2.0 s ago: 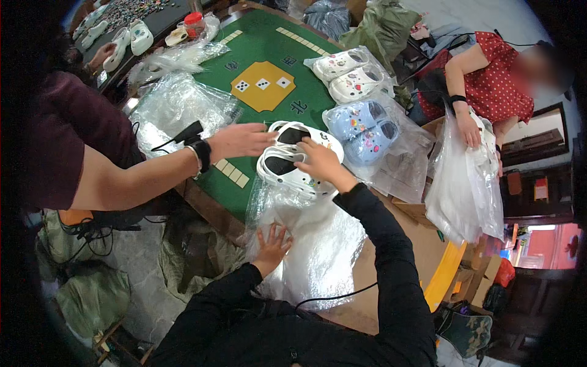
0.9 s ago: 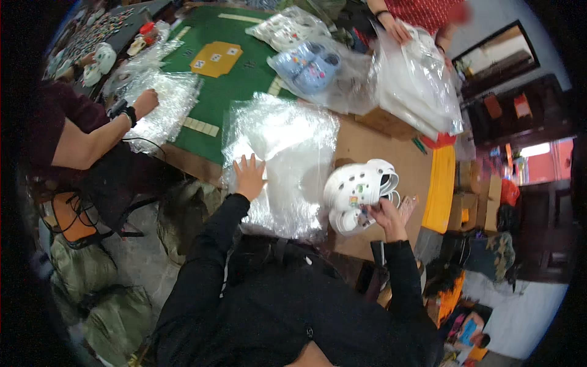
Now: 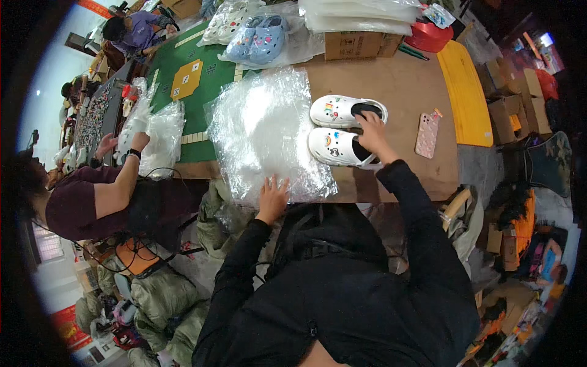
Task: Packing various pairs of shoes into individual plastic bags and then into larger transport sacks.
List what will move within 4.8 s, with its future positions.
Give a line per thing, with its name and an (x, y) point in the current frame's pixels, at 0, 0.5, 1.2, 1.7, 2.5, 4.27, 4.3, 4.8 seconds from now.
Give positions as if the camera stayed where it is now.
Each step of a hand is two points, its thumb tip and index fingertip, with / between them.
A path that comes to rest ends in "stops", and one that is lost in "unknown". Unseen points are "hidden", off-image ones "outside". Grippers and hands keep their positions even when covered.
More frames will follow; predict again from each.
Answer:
pair of white clogs with rainbow charms: (346, 131) (346, 134) (312, 186) (323, 170) (312, 162) (320, 172) (320, 171) (318, 165)
clear plastic bag: (268, 138) (270, 137) (270, 126) (261, 137) (273, 130) (277, 131) (277, 131) (265, 129)
left hand: (288, 193)/(287, 178) (285, 188)/(285, 169) (282, 164)/(278, 143) (271, 176)/(282, 156) (272, 153)/(263, 142) (279, 166)/(276, 154) (280, 167)/(278, 155) (274, 167)/(276, 151)
right hand: (361, 133)/(358, 115) (351, 133)/(349, 131) (323, 181)/(317, 169) (332, 168)/(333, 164) (321, 161)/(329, 163) (329, 175)/(334, 172) (329, 174)/(335, 173) (325, 168)/(331, 167)

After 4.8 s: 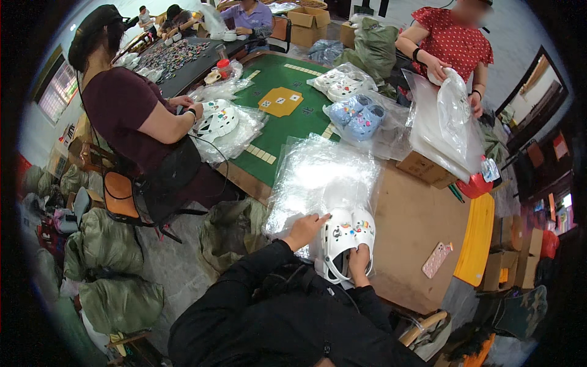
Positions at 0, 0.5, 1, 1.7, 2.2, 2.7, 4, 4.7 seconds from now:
pair of white clogs with rainbow charms: (347, 243) (347, 240) (341, 233) (340, 235) (344, 232) (337, 230) (332, 232) (328, 239)
left hand: (317, 225)/(327, 214) (321, 233)/(331, 220) (313, 224)/(314, 218) (333, 221)/(336, 216) (335, 225)/(339, 218) (323, 210)/(313, 200) (317, 225)/(303, 209) (315, 222)/(312, 217)
right hand: (351, 249)/(355, 250) (357, 243)/(360, 247) (336, 240)/(345, 242) (336, 242)/(342, 244) (343, 243)/(348, 244) (341, 240)/(346, 240) (360, 224)/(360, 219) (355, 238)/(356, 237)

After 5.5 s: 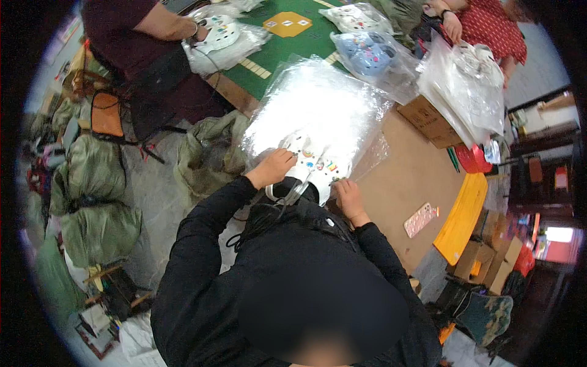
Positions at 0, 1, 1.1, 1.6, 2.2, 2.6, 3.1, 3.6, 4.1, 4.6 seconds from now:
pair of white clogs with rainbow charms: (309, 170) (312, 173) (310, 172) (309, 170) (309, 171) (310, 172) (308, 173) (309, 180) (312, 176) (325, 164)
clear plastic bag: (319, 124) (327, 133) (324, 131) (325, 132) (324, 130) (323, 130) (322, 132) stops
left hand: (287, 168)/(294, 163) (285, 160)/(293, 152) (284, 161)/(292, 153) (284, 160)/(292, 152) (282, 160)/(292, 152) (283, 161)/(291, 153) (279, 157)/(279, 152) (281, 158)/(283, 154) (284, 155)/(286, 157) (291, 138)/(296, 142)
right hand: (340, 192)/(336, 185) outside outside outside outside outside outside (358, 187)/(362, 178) (342, 184)/(352, 175) (366, 176)/(364, 171)

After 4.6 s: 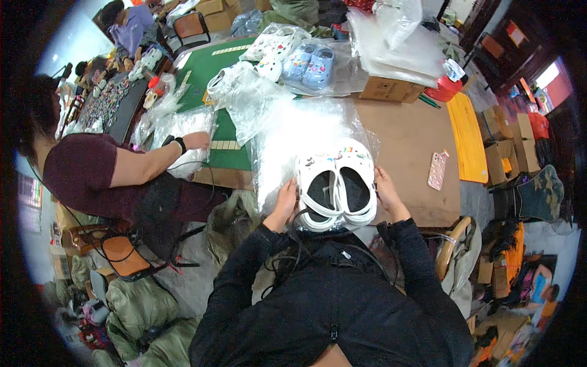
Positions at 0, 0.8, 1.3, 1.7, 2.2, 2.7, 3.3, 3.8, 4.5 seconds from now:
pair of white clogs with rainbow charms: (337, 183) (335, 146) (345, 117) (348, 137) (351, 169) (334, 118) (332, 158) stops
clear plastic bag: (321, 161) (336, 151) (358, 126) (369, 145) (377, 166) (344, 127) (335, 170) (337, 165) (324, 166)
left hand: (296, 182)/(302, 183) (293, 157)/(297, 168) (280, 115)/(278, 131) (283, 139)/(274, 159) (284, 146)/(279, 174) (284, 120)/(289, 140) (306, 206)/(302, 213) (314, 213)/(308, 215) (316, 209)/(320, 207)
right hand: (374, 171)/(369, 168) (383, 146)/(378, 158) (415, 108)/(418, 124) (426, 116)/(430, 135) (435, 135)/(437, 150) (406, 130)/(403, 143) (370, 183)/(370, 191) (342, 201)/(343, 192) (317, 184)/(321, 166)

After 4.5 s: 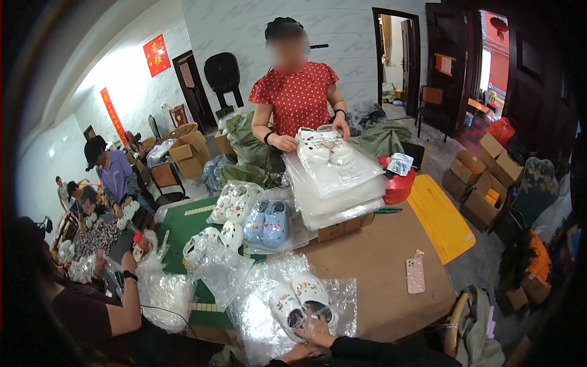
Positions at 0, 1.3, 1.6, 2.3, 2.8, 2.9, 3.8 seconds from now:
pair of white clogs with rainbow charms: (304, 307) (300, 312) (291, 288) (317, 300) (385, 291) (378, 290) (320, 315)
clear plastic bag: (301, 315) (291, 318) (291, 294) (262, 255) (265, 235) (265, 235) hidden
clear plastic bag with printed label: (223, 272) (223, 272) (223, 272) (223, 272) (223, 272) (223, 272) (217, 258)
left hand: (307, 349)/(311, 345) (244, 321)/(259, 320) (243, 267)/(249, 267) (224, 251)/(224, 251) (260, 277)/(258, 266) (278, 278)/(270, 259) (253, 257)/(253, 246)
right hand: (297, 332)/(298, 316) (307, 329)/(306, 323) (301, 308)/(297, 303) (336, 322)/(333, 317) (391, 307)/(392, 300) (387, 307)/(388, 295) (336, 317)/(331, 314)

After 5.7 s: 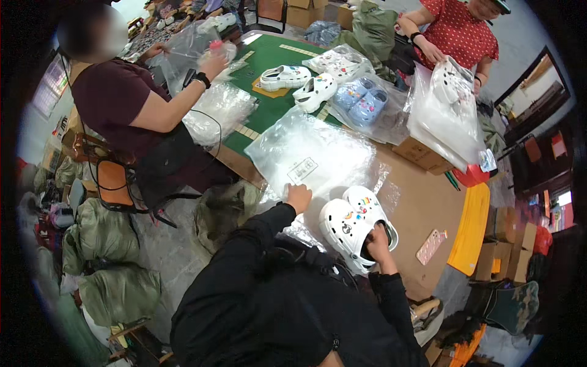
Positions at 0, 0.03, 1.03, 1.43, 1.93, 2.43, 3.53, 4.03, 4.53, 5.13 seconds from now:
pair of white clogs with rainbow charms: (358, 227) (358, 226) (331, 223) (340, 226) (355, 218) (360, 215) stops
clear plastic bag with printed label: (307, 158) (307, 157) (307, 155) (305, 163) (297, 166) (355, 161) (425, 52) (384, 101) (370, 91) (372, 100)
crinkled clear plastic bag: (188, 55) (188, 55) (188, 55) (188, 55) (188, 55) (188, 55) (188, 55) (188, 55) (188, 55) (334, 180)
left hand: (305, 199)/(306, 194) (303, 198)/(304, 194) (295, 190)/(300, 179) (288, 200)/(296, 188) (290, 184)/(293, 180) (342, 166)/(347, 151) (320, 176)/(324, 175) (286, 198)/(294, 192) (272, 200)/(281, 192) (273, 198)/(278, 196)
right hand: (369, 238)/(368, 235) (368, 238)/(367, 235) (344, 233)/(341, 229) (354, 236)/(349, 232) (355, 234)/(362, 228) (323, 233)/(354, 185) (419, 69)/(415, 65) (400, 117)/(406, 117) (378, 108)/(375, 96) (369, 135)/(370, 128)

